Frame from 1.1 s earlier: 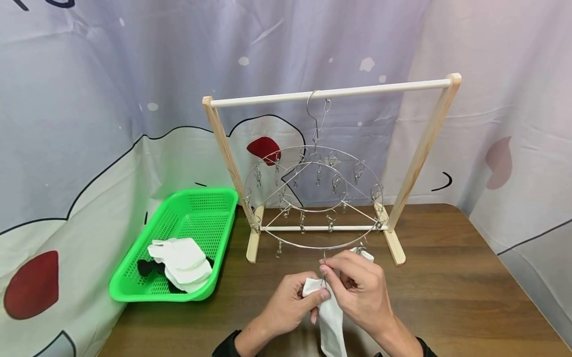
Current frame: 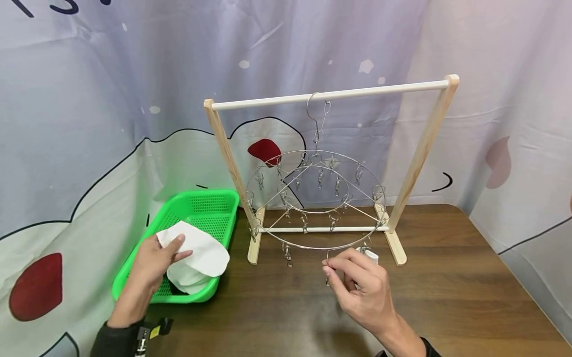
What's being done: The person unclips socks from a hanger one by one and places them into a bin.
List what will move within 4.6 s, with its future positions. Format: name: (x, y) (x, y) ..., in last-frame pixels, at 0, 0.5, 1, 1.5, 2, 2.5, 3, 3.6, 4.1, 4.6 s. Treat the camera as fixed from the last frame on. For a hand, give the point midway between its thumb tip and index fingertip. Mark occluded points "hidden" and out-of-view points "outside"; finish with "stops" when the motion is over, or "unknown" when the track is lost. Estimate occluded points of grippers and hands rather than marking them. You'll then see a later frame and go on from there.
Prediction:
white sock: (197, 249) (195, 260) (190, 261) stops
white sock: (371, 257) (371, 257) (371, 257) (371, 257) (371, 257) (371, 257) (371, 257) (371, 257) (322, 309) (320, 312)
left hand: (183, 237) (172, 238) (284, 256) (307, 256) (290, 251) (281, 246) (293, 257) (311, 278) (323, 286) (322, 288)
right hand: (328, 271) (324, 271) (320, 271) (315, 276) (347, 254) (353, 246) (345, 251) (340, 252) (337, 251) (321, 266)

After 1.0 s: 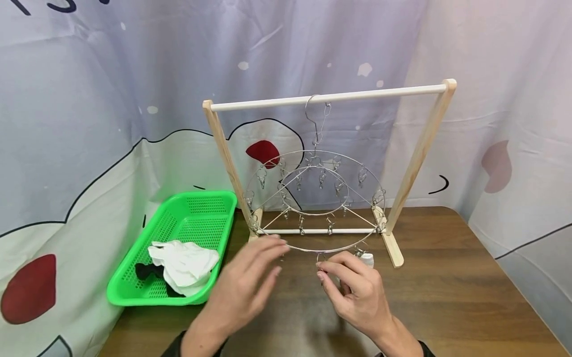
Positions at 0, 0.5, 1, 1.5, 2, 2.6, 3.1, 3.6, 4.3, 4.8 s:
white sock: (366, 261) (366, 261) (366, 261) (366, 261) (366, 261) (366, 261) (323, 311) (320, 314) (317, 318) (261, 272)
left hand: (283, 258) (306, 258) (289, 252) (279, 247) (292, 259) (309, 280) (321, 288) (321, 290) (322, 299) (253, 253)
right hand: (319, 273) (314, 277) (346, 256) (352, 248) (344, 253) (339, 254) (335, 253) (320, 268) (323, 271) (324, 270)

